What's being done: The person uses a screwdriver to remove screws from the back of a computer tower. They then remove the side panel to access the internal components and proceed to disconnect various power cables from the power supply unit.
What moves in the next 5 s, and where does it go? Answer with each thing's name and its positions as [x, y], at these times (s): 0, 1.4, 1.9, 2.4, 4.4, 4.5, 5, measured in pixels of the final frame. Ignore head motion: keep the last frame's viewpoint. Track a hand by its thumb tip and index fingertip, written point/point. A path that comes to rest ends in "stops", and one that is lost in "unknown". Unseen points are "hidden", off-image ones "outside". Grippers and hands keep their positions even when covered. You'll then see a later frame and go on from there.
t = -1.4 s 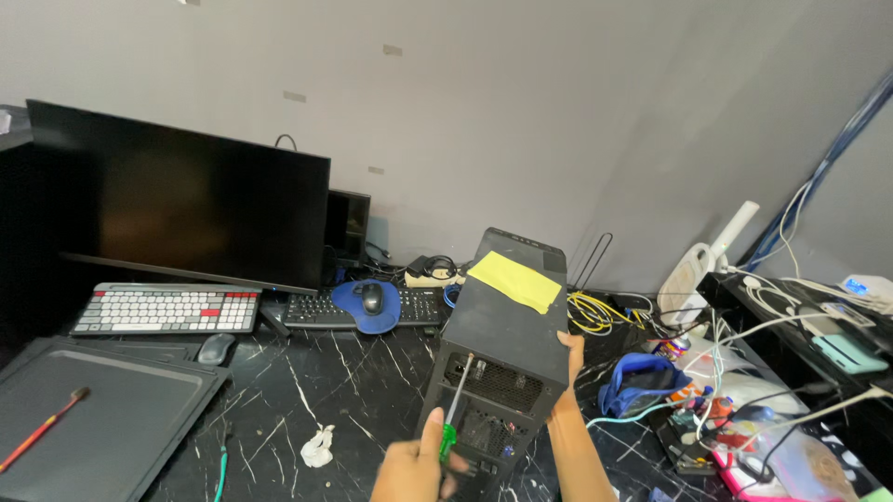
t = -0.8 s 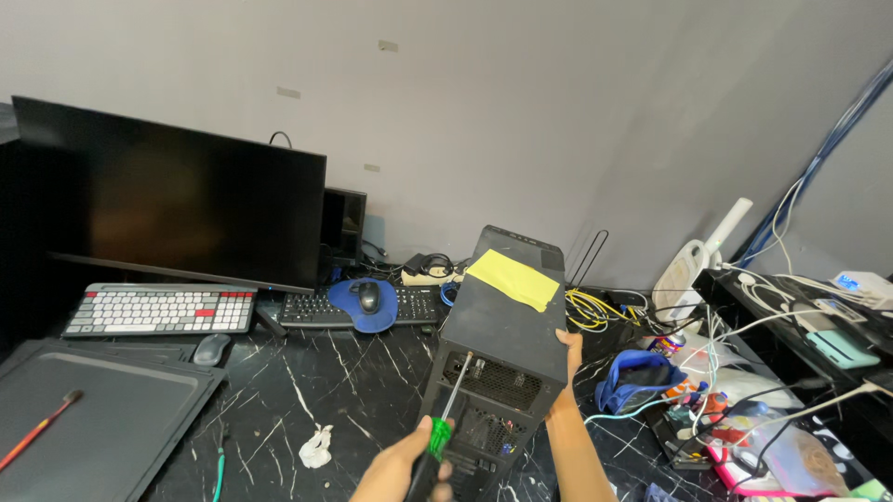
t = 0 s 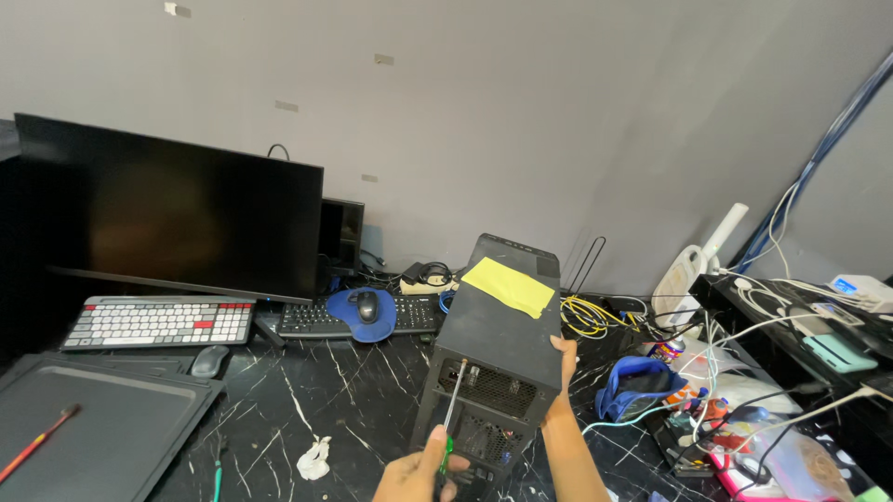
green and black screwdriver: [446, 432] [403, 445] outside outside outside outside outside
left hand: [443, 423]/[472, 471] [419, 444]/[403, 493] outside outside outside outside outside
right hand: [551, 340]/[539, 320] [537, 336]/[531, 310] [542, 333]/[535, 315] [550, 476]/[544, 487] outside outside outside

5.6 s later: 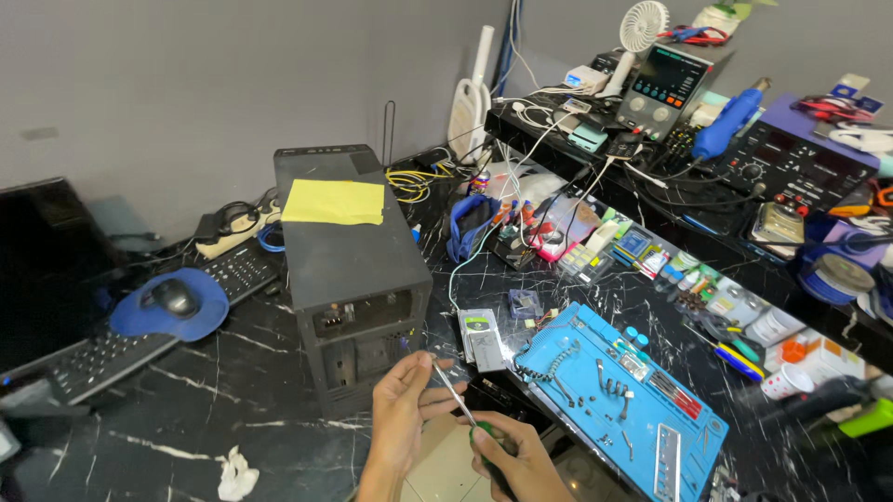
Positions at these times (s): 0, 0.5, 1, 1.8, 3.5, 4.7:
green and black screwdriver: [474, 424] [474, 422] [470, 404] [487, 408] [455, 406] [445, 406]
small brass screw: [431, 360] [443, 343] [434, 330] [448, 331] [439, 328] [431, 329]
left hand: [428, 359]/[440, 357] [438, 347]/[446, 350] [427, 338]/[441, 335] [449, 336]/[462, 337] [447, 251]/[418, 241] [449, 264]/[409, 263]
right hand: [474, 423]/[454, 421] [478, 423]/[458, 415] [474, 409]/[450, 404] [494, 411]/[468, 399] [451, 408]/[440, 397] [440, 409]/[427, 403]

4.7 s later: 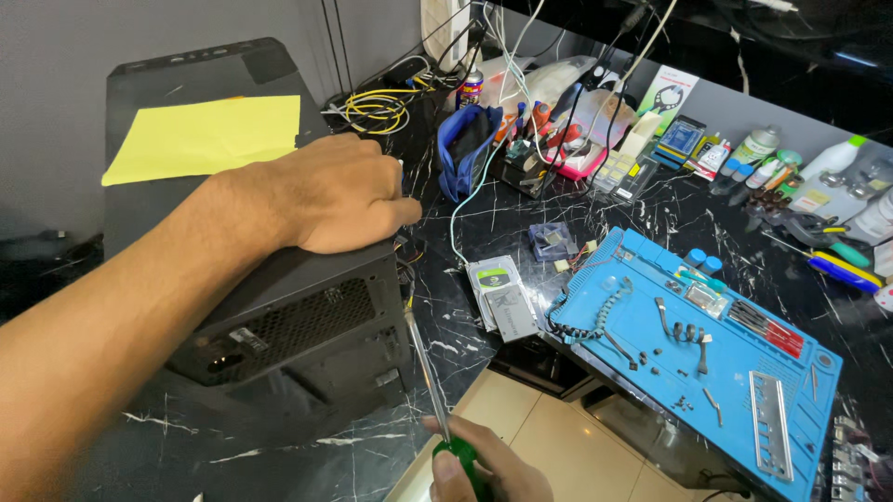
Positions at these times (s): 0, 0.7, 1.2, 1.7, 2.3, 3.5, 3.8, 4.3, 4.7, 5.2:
green and black screwdriver: [445, 432] [436, 429] [428, 420] [413, 436] [407, 416] [427, 407] [446, 410] [433, 412] [430, 415] [451, 404]
black computer tower: [258, 265] [251, 246] [242, 245] [242, 242] [230, 219] [240, 205] [229, 204] [230, 203] [238, 210] [238, 226]
small brass screw: [409, 314] [381, 304] [376, 293] [378, 296] [378, 275] [387, 267] [386, 273] [382, 268] [387, 272] [385, 275]
left hand: [414, 207]/[347, 217] [417, 207]/[359, 223] [417, 205]/[360, 224] [428, 213]/[368, 224] [420, 260]/[370, 247] [392, 257]/[383, 266] [392, 255]/[389, 268] [392, 258]/[390, 268] [396, 259]/[396, 268] [389, 255]/[395, 263]
right hand: [437, 443]/[418, 429] [453, 450]/[422, 420] [410, 422]/[401, 403] [428, 420]/[389, 433] [369, 418]/[409, 376] [382, 437]/[423, 424] [409, 423]/[453, 389] [411, 399]/[406, 440] [425, 383]/[394, 405] [419, 405]/[471, 407]

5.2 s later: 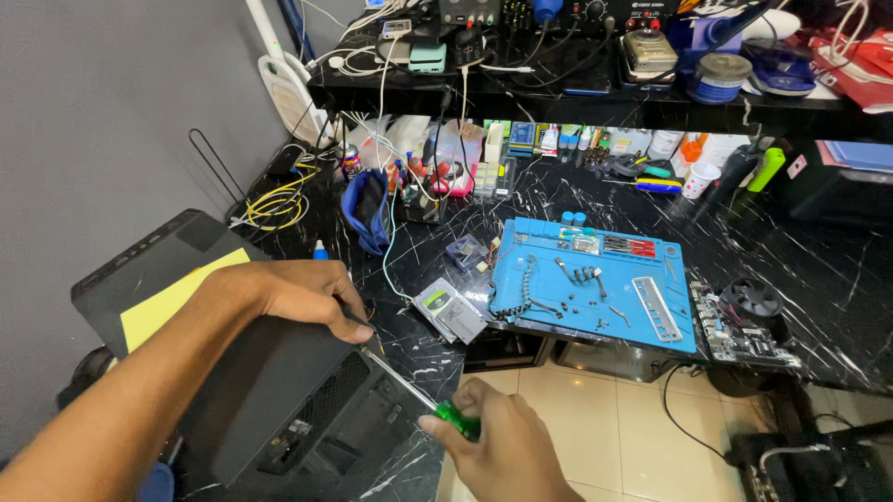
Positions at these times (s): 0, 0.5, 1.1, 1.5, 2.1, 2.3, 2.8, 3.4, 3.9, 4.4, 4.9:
right hand: [423, 420]/[455, 406] [410, 438]/[451, 424] [420, 441]/[453, 430] [447, 386]/[433, 454] [443, 397]/[442, 446] [429, 443]/[454, 421] [442, 393]/[463, 416] [439, 428]/[459, 441] [451, 398]/[454, 435] [459, 388]/[450, 441] [472, 382]/[444, 465]

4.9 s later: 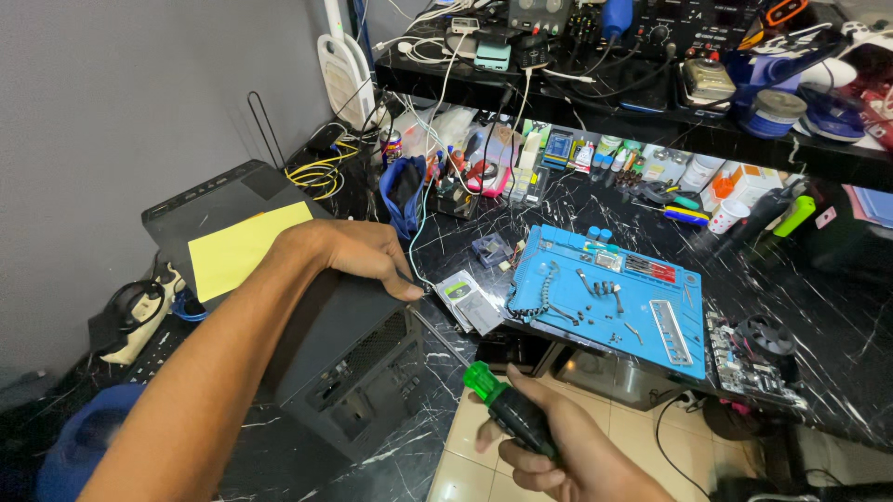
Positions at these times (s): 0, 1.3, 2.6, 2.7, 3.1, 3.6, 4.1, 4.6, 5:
green and black screwdriver: [479, 376] [481, 373] [479, 374] [481, 375] [481, 373] [476, 377] [478, 377] [512, 403] [568, 358]
black computer tower: [310, 315] [304, 315] [305, 314] [307, 313] [308, 311] [306, 313] [303, 316] [324, 327] [343, 325]
left hand: [415, 298]/[412, 300] [415, 301]/[409, 300] [417, 297]/[413, 295] [417, 299]/[413, 295] [418, 300]/[412, 298] [417, 300]/[413, 297] [416, 302]/[420, 294] [444, 219]/[441, 238] [375, 349]/[275, 371]
right hand: [509, 357]/[472, 429] [483, 402]/[500, 368] [489, 390]/[487, 378] [500, 368]/[476, 403] [481, 404]/[492, 380] [489, 384]/[483, 403] [498, 371]/[489, 399] [521, 392]/[520, 430] [555, 382]/[555, 382]

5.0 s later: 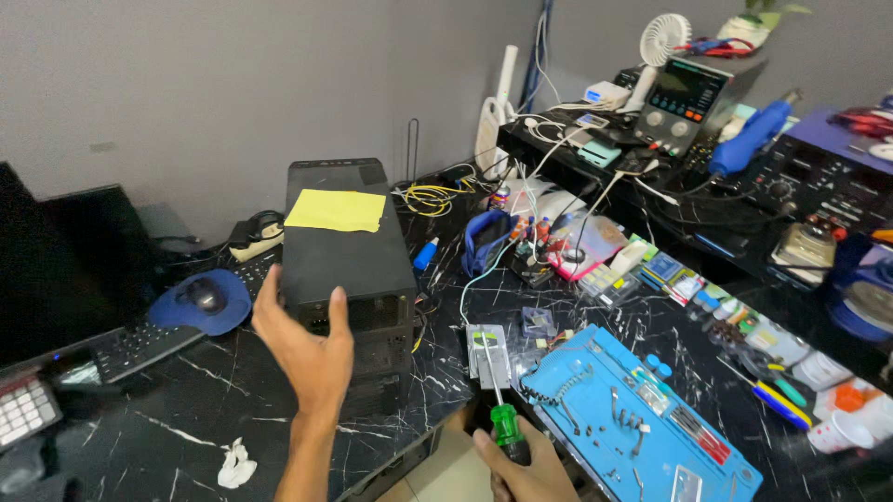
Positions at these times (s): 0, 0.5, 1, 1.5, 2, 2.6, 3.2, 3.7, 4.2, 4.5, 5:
green and black screwdriver: [504, 417] [447, 325] [456, 317] [458, 311] [453, 320] [451, 319] [460, 316] [467, 306] [467, 310] [470, 310] [523, 415]
black computer tower: [346, 279] [357, 287] [369, 279] [371, 280] [363, 280] [364, 281] [372, 290] [360, 297] [362, 299] [360, 293] [370, 281]
left hand: [344, 295]/[279, 268] [343, 332]/[310, 310] [331, 334]/[294, 310] [326, 335]/[300, 314] [327, 336]/[314, 331] [327, 335]/[314, 330] [342, 342]/[311, 329] [370, 342]/[332, 336] [371, 342]/[335, 334] [373, 339]/[335, 331] [402, 396]/[357, 385]
right hand: [478, 426]/[483, 433] [410, 335]/[424, 321] [425, 324]/[438, 329] [427, 324]/[442, 325] [412, 336]/[434, 335] [415, 334]/[436, 332] [429, 326]/[448, 325] [443, 315]/[458, 315] [444, 314]/[455, 318] [446, 314]/[458, 317] [489, 421]/[488, 425]

